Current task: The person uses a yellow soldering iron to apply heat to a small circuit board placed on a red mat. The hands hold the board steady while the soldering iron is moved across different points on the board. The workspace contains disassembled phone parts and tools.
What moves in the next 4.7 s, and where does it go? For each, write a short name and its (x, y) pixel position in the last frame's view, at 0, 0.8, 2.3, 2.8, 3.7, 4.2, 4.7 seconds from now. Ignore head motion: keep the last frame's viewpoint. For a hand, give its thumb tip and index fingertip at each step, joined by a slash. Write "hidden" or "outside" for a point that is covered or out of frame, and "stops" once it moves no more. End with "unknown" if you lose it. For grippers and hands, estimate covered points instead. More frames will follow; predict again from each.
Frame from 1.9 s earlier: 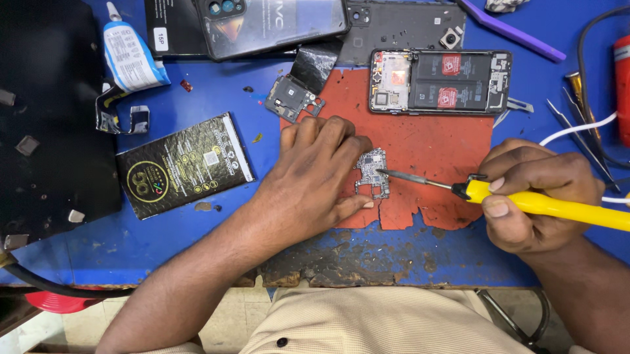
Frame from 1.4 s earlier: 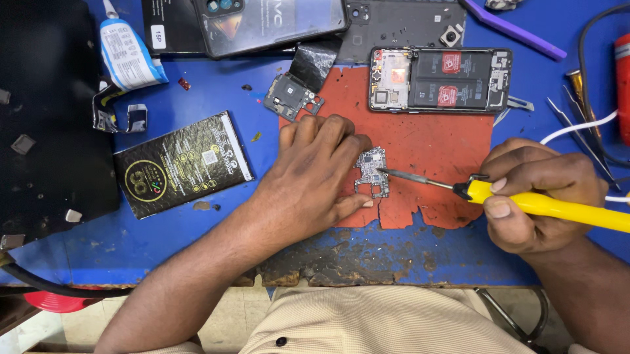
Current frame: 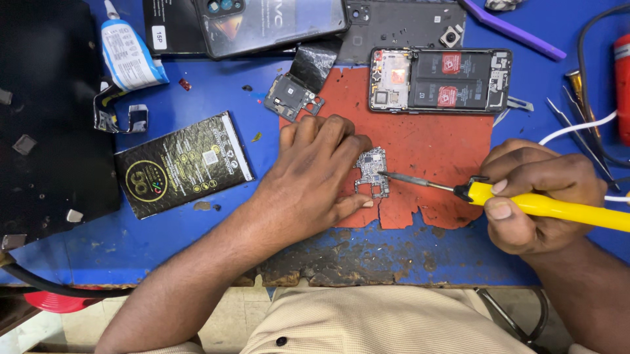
right hand: (496, 194)/(519, 176) (500, 191)/(539, 171) (496, 187)/(537, 169) (493, 189)/(537, 169) (492, 193)/(532, 172) stops

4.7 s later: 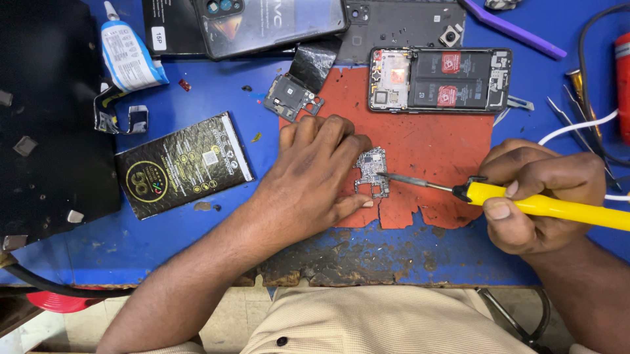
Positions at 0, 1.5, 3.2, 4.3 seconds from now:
right hand: (491, 193)/(530, 174) (503, 196)/(539, 178) (502, 193)/(523, 201) (501, 192)/(524, 192)

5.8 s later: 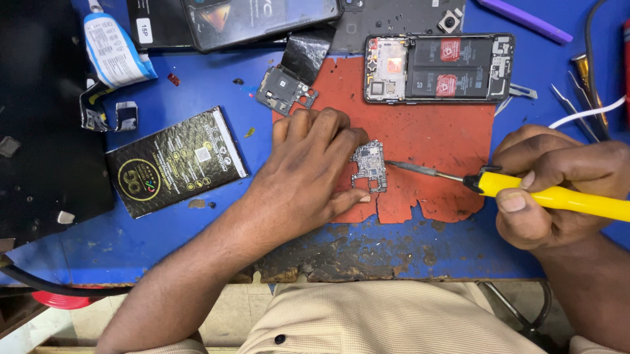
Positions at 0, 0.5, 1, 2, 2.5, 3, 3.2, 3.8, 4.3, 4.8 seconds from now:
right hand: (504, 186)/(529, 189) (511, 179)/(535, 179) (509, 179)/(536, 176) (505, 183)/(536, 177) (505, 182)/(547, 162) (505, 181)/(552, 160) (505, 181)/(553, 159) (505, 181)/(550, 159) (504, 178)/(535, 171) (505, 183)/(540, 172)

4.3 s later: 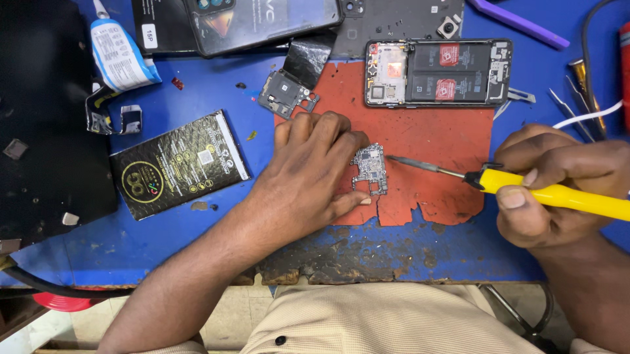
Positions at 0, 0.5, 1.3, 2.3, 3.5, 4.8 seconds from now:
right hand: (503, 181)/(534, 173) (505, 185)/(539, 174) (504, 184)/(547, 162) (503, 184)/(544, 167) (502, 184)/(529, 180) (503, 187)/(528, 187)

